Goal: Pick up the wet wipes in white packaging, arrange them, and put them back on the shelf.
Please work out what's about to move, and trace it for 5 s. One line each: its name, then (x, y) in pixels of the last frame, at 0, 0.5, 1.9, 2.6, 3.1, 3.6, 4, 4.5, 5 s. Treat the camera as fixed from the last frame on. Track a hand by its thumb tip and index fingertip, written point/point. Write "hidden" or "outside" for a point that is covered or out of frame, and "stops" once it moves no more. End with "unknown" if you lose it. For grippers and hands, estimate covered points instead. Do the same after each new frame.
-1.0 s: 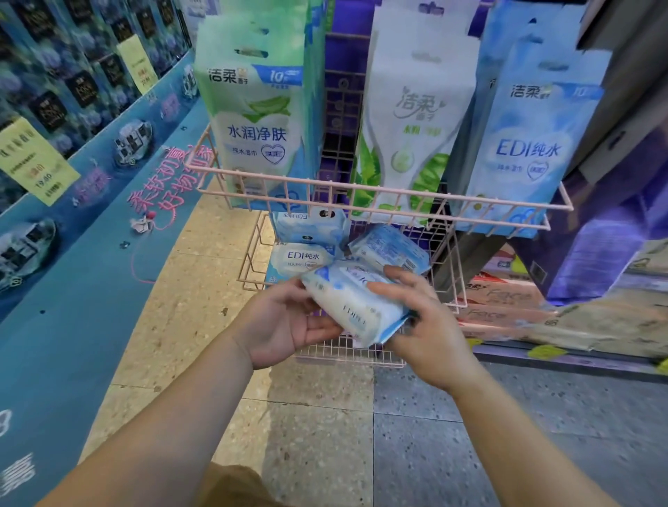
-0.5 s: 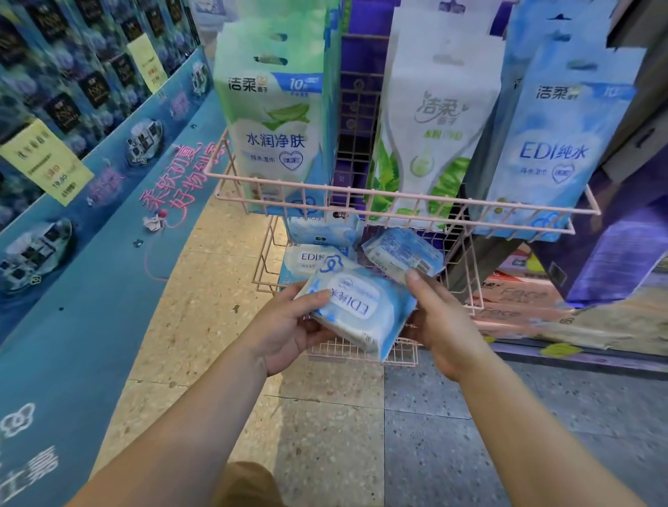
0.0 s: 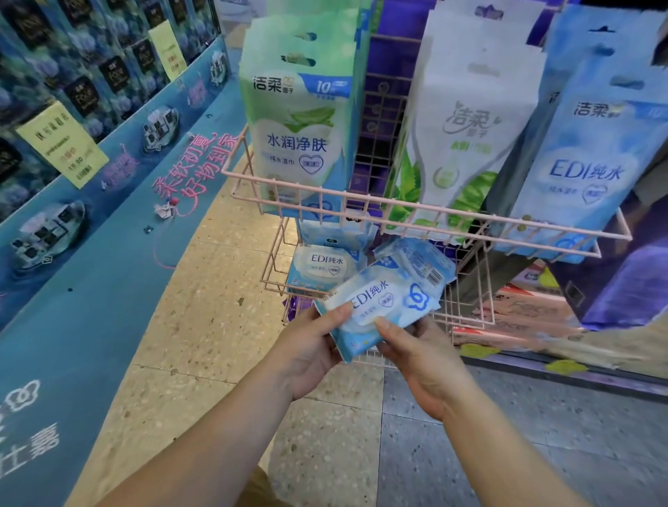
white and blue EDI wet wipes pack: (378, 301) (324, 303) (321, 296) (402, 272) (407, 281) (399, 282) stops
white and blue EDI wet wipes pack: (423, 260) (406, 260) (427, 257) (427, 251) (418, 253) stops
light blue wipes pack with black logo: (336, 233) (336, 233) (336, 233) (336, 233) (336, 233) (339, 230) (335, 228) (335, 266) (356, 270)
left hand: (359, 311)/(362, 297) (303, 289)/(311, 287) (308, 290)/(304, 286) (395, 251)/(380, 261) (379, 271)/(377, 271) (316, 236)/(309, 238) (326, 233)/(310, 231) (314, 242)/(314, 260) (316, 227)/(319, 272)
right hand: (375, 324)/(382, 301) (408, 291)/(425, 243) (424, 259)/(440, 251) (431, 247)/(428, 265) (427, 277)/(432, 262) (423, 274)/(432, 238) (402, 282)/(430, 237) (357, 292)/(364, 233) (379, 259)/(378, 268)

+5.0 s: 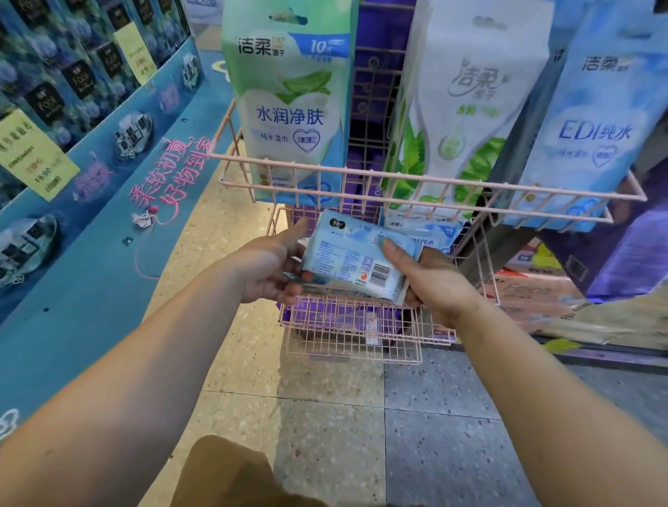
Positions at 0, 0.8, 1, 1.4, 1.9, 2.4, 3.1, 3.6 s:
light blue wipes pack with black logo: (358, 257) (353, 242) (357, 256) (356, 257) (364, 257) (353, 249) (335, 217) (336, 221)
left hand: (311, 217)/(317, 265) (325, 261)/(326, 221) (326, 277)/(330, 237) (325, 278)/(329, 238) (317, 276)/(319, 236) (313, 251)/(315, 226) (311, 212)/(298, 222) (311, 216)/(291, 238)
right hand: (381, 245)/(379, 255) (372, 271)/(367, 243) (379, 270)/(374, 254) (375, 275)/(378, 250) (375, 282)/(373, 251) (372, 273)/(385, 242) (421, 231)/(416, 235) (435, 248)/(441, 232)

